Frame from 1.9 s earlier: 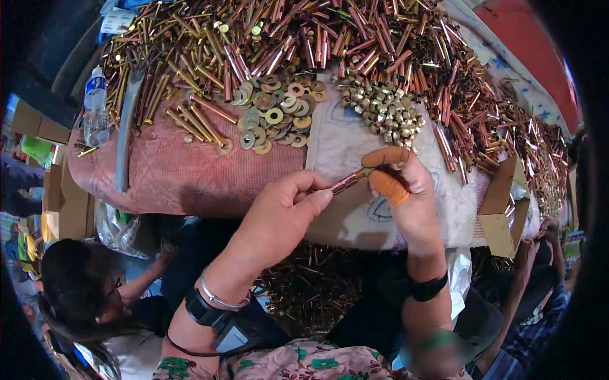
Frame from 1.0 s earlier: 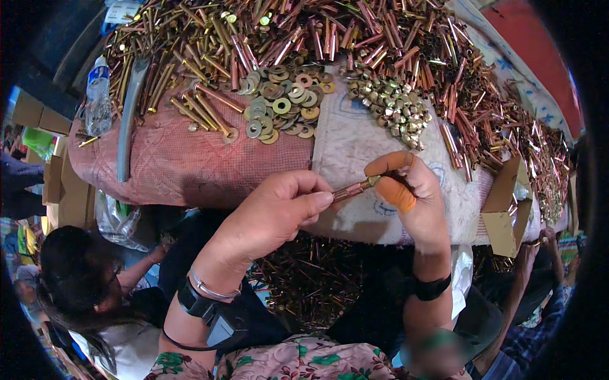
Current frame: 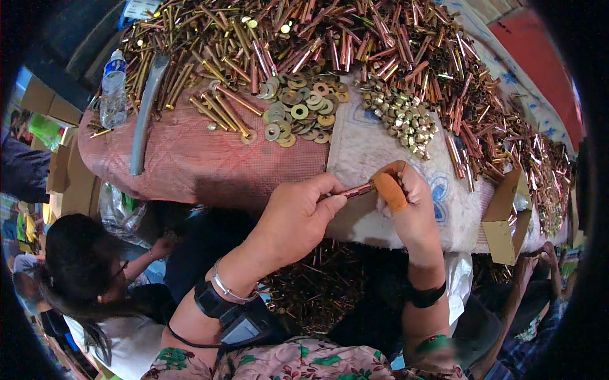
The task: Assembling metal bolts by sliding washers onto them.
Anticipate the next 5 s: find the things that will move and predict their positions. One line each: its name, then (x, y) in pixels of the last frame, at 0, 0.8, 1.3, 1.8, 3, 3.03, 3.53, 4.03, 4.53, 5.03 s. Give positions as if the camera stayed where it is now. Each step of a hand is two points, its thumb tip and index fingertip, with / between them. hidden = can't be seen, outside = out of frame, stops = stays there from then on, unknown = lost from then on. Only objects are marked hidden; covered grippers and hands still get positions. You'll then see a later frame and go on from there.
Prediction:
long metal bolt: (239, 101) (239, 101) (239, 101) hidden (264, 96) (267, 100) (266, 124) (277, 126) (299, 147) (321, 147)
flat metal washer: hidden hidden hidden hidden hidden hidden hidden hidden (321, 135) (319, 151)
copper sleeve tube: hidden hidden hidden hidden (440, 171) (439, 167) (333, 115) (332, 103) (340, 120) (363, 124)
left hand: (340, 200)/(339, 194) (340, 200)/(338, 194) (301, 243)/(306, 236) (235, 110)/(238, 95) (247, 106)/(248, 103) (252, 113)/(254, 110) (259, 143)/(263, 136) (269, 147)/(275, 143) (288, 163)/(294, 161) (304, 169)/(308, 164)
right hand: (378, 180)/(376, 180) (377, 183)/(376, 180) (372, 174)/(365, 167) (371, 180)/(365, 171) (440, 177)/(446, 167) (438, 172)/(445, 162) (321, 124)/(330, 109) (315, 115)/(323, 106) (326, 131)/(325, 128) (389, 107)/(374, 96)

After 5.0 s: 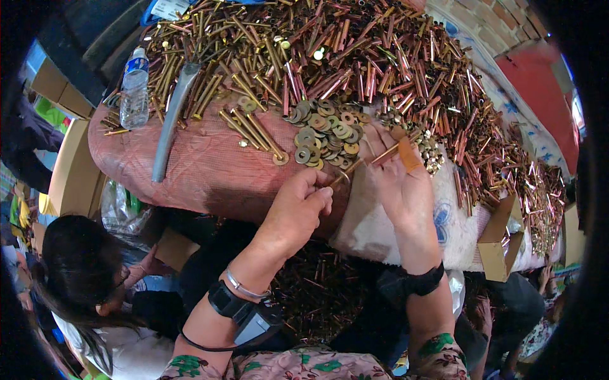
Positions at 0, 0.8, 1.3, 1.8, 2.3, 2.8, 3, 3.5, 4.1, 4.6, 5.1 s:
long metal bolt: (346, 173) (338, 188) (359, 178) (362, 182) (370, 191) (364, 198) (363, 200) (364, 201) (369, 204) (356, 264) hidden
copper sleeve tube: (384, 155) (346, 182) (359, 178) (362, 182) (370, 191) (364, 198) (363, 200) (364, 201) (368, 204) (356, 264) hidden
brass nut: hidden hidden hidden (395, 171) (389, 181) (381, 192) (378, 195) (380, 195) hidden hidden hidden
left hand: (329, 191)/(332, 187) (331, 175)/(337, 176) (348, 190)/(351, 195) (350, 195)/(352, 197) (357, 204)/(357, 204) (349, 207)/(346, 205) (348, 209)/(347, 205) (349, 210)/(347, 210) (355, 211)/(350, 209) (336, 260)/(336, 256) (270, 152)/(276, 137)
right hand: (408, 141)/(396, 130) (354, 174)/(345, 167) (412, 168)/(418, 161) (399, 177)/(403, 168) (395, 185)/(393, 171) (383, 186)/(385, 185) (381, 189)/(385, 187) (386, 188)/(384, 189) (388, 190)/(386, 194) (394, 183)/(388, 186) (380, 189)/(378, 188)

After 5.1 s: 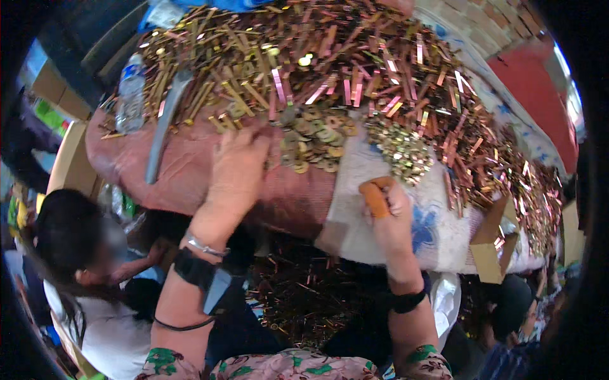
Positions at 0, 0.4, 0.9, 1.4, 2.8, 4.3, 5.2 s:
long brass bolt: (265, 137) (275, 135) (288, 132) (272, 125) (291, 159) (324, 183) (335, 182)
copper sleeve tube: hidden hidden (446, 182) (423, 207) (325, 133) (344, 166) (335, 182)
flat metal washer: hidden hidden hidden hidden (304, 150) (321, 187) hidden
left hand: (259, 156)/(264, 142) (271, 155)/(281, 143) (284, 142)/(290, 135) (271, 139)/(280, 138) (280, 177)/(289, 174) (312, 197)/(316, 184) (325, 196)/(330, 194)
right hand: (367, 191)/(365, 190) (379, 193)/(375, 192) (450, 190)/(453, 181) (435, 207)/(434, 195) (319, 145)/(310, 138) (363, 150)/(355, 144) (405, 175)/(408, 167)

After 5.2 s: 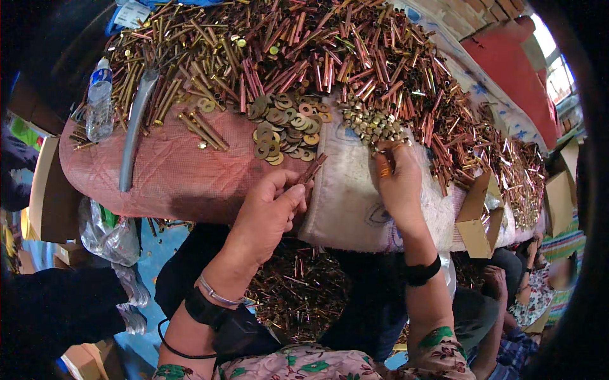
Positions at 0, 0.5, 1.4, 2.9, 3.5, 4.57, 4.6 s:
long brass bolt: (312, 170) (325, 177) (335, 189) (333, 195) (335, 208) hidden hidden
copper sleeve tube: (312, 170) (325, 177) (335, 189) (333, 195) (335, 208) hidden hidden
brass nut: hidden (368, 160) (355, 180) (351, 184) (352, 202) hidden hidden
left hand: (303, 185)/(308, 183) (316, 190)/(315, 191) (322, 202)/(323, 205) (322, 206)/(321, 207) (319, 221)/(317, 221) (331, 254)/(328, 254) (323, 242)/(321, 242)
right hand: (384, 158)/(386, 148) (370, 166)/(375, 155) (358, 188)/(355, 175) (354, 180)/(353, 180) (361, 178)/(362, 177) (435, 185)/(440, 177) (434, 184)/(439, 176)

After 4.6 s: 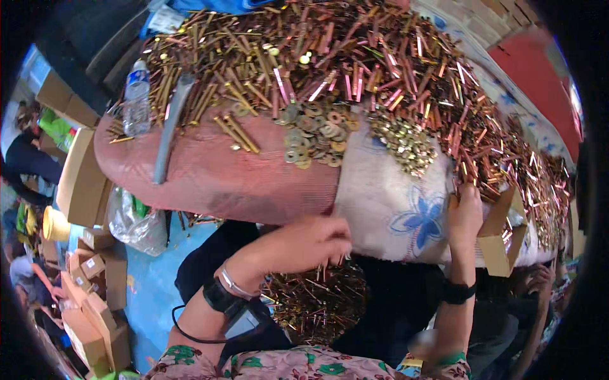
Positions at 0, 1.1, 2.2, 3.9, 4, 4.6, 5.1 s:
long brass bolt: (243, 134) (263, 136) hidden (363, 182) (367, 179) (370, 180) (378, 191)
copper sleeve tube: hidden (294, 159) hidden (385, 164) (384, 167) (399, 160) (398, 166)
flat metal washer: hidden hidden hidden (365, 181) (359, 183) (361, 188) (367, 198)
left hand: (345, 245)/(343, 246) (251, 146)/(256, 127) (258, 128)/(254, 121) (350, 194)/(353, 195) (353, 190)/(354, 195) (360, 195)/(360, 191) (363, 204)/(361, 194)
right hand: (459, 196)/(464, 189) (302, 166)/(303, 146) (335, 172)/(339, 166) (375, 178)/(373, 163) (365, 187)/(364, 170) (418, 153)/(402, 139) (418, 155)/(404, 146)

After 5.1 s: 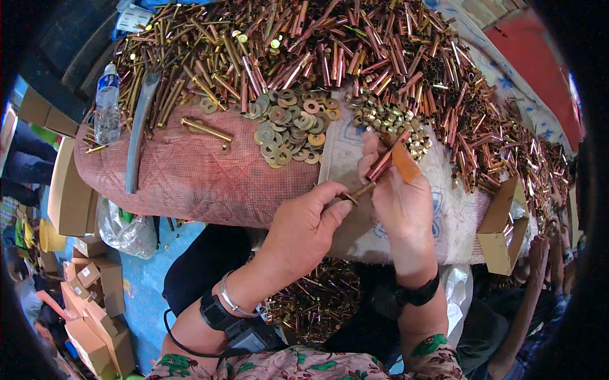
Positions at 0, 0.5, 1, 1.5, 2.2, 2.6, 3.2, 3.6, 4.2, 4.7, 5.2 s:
long brass bolt: (362, 191) (356, 187) (338, 190) (331, 169) (344, 178) (347, 183) (345, 182) (344, 185) (332, 179) (318, 305) (314, 357)
copper sleeve tube: (385, 160) (385, 160) (349, 181) (331, 169) (344, 178) (347, 183) (345, 182) (344, 185) (332, 179) (317, 310) (314, 358)
brass nut: hidden hidden hidden hidden (383, 165) (377, 167) (375, 168) (376, 165) (365, 168) (346, 297) (333, 349)
left hand: (344, 206)/(342, 194) (336, 205)/(335, 190) (327, 201)/(330, 186) (322, 185)/(329, 192) (334, 192)/(339, 193) (339, 197)/(340, 196) (336, 197)/(337, 198) (333, 200)/(336, 203) (321, 196)/(325, 196) (304, 322)/(311, 320) (298, 366)/(304, 364)
right hand: (409, 147)/(392, 136) (409, 147)/(392, 135) (371, 159)/(360, 148) (396, 162)/(397, 150) (391, 170)/(389, 155) (399, 161)/(376, 152) (394, 164)/(374, 154) (393, 167)/(378, 156) (390, 159)/(373, 151) (349, 302)/(351, 286) (336, 355)/(339, 341)

